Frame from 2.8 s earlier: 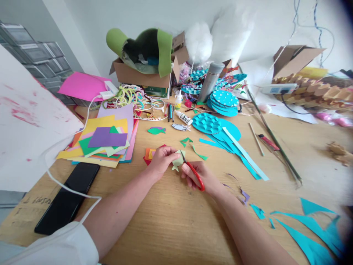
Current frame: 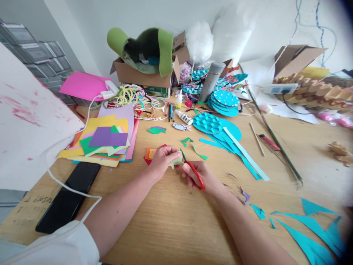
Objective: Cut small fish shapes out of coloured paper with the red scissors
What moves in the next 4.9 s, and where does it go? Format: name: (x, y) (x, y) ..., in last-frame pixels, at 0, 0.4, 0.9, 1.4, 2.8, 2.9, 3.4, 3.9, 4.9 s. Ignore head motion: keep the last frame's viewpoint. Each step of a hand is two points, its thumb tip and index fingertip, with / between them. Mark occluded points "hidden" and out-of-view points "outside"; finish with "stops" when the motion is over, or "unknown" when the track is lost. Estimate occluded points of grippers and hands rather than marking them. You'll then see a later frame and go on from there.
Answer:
light green paper fish: (176, 159) (176, 158) (176, 153) (174, 148) stops

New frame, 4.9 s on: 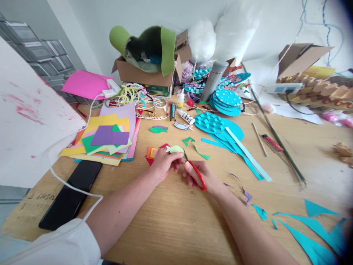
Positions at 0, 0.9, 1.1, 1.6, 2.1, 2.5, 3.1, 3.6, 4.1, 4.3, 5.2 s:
light green paper fish: (175, 149) (175, 149) (178, 152) (181, 157) (185, 162) (185, 162) (183, 161) stops
left hand: (185, 154)/(181, 157) (185, 151)/(182, 155) (182, 145)/(179, 149) (184, 152)/(179, 150) (187, 155)/(185, 155) (186, 155)/(183, 156) stops

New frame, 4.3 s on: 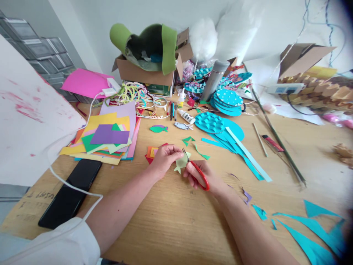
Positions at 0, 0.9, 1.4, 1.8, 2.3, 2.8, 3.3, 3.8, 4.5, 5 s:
red scissors: (196, 167) (195, 167) (217, 158) (183, 171) (197, 169) (184, 148) (215, 159) (208, 165) stops
light green paper fish: (181, 161) (181, 161) (175, 149) (164, 143) (161, 141) (158, 140) (163, 140) (160, 133) (158, 128) (159, 129)
angular green paper scrap: (188, 141) (188, 141) (188, 141) (188, 141) (188, 141) (196, 147) (204, 155) hidden hidden hidden
left hand: (185, 154)/(182, 156) (185, 154)/(181, 156) (173, 143)/(171, 145) (162, 137)/(159, 139) (161, 136)/(158, 138) (158, 135)/(155, 136) (164, 138)/(158, 132) (157, 133)/(153, 129) (158, 131)/(156, 124) (164, 156)/(169, 149)
right hand: (184, 163)/(185, 178) (185, 161)/(186, 176) (204, 152)/(201, 156) (185, 171)/(179, 169) (200, 167)/(198, 169) (185, 149)/(181, 144) (209, 151)/(207, 150) (205, 157)/(203, 158) (206, 157)/(206, 161) (207, 158)/(208, 162)

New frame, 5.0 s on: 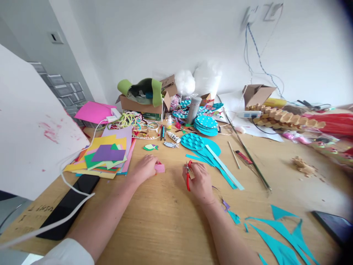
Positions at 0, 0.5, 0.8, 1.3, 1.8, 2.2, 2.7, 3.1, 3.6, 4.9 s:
red scissors: (188, 175) (187, 175) (187, 175) (190, 171) (190, 171) (189, 171) (176, 181) stops
small pink paper piece: (159, 168) (160, 169) (159, 168) (170, 177) (169, 164) (166, 164) (159, 158) (160, 158) stops
left hand: (154, 171)/(159, 165) (155, 172)/(159, 166) (158, 172)/(157, 170) (178, 178)/(172, 177) (172, 167)/(170, 172) (174, 170)/(170, 173) (167, 163)/(165, 165) (169, 165)/(168, 168) stops
right hand: (186, 169)/(187, 172) (185, 169)/(186, 174) (184, 169)/(185, 175) (177, 168)/(181, 171) (178, 167)/(180, 169) (180, 165)/(180, 170) (165, 178)/(172, 189) stops

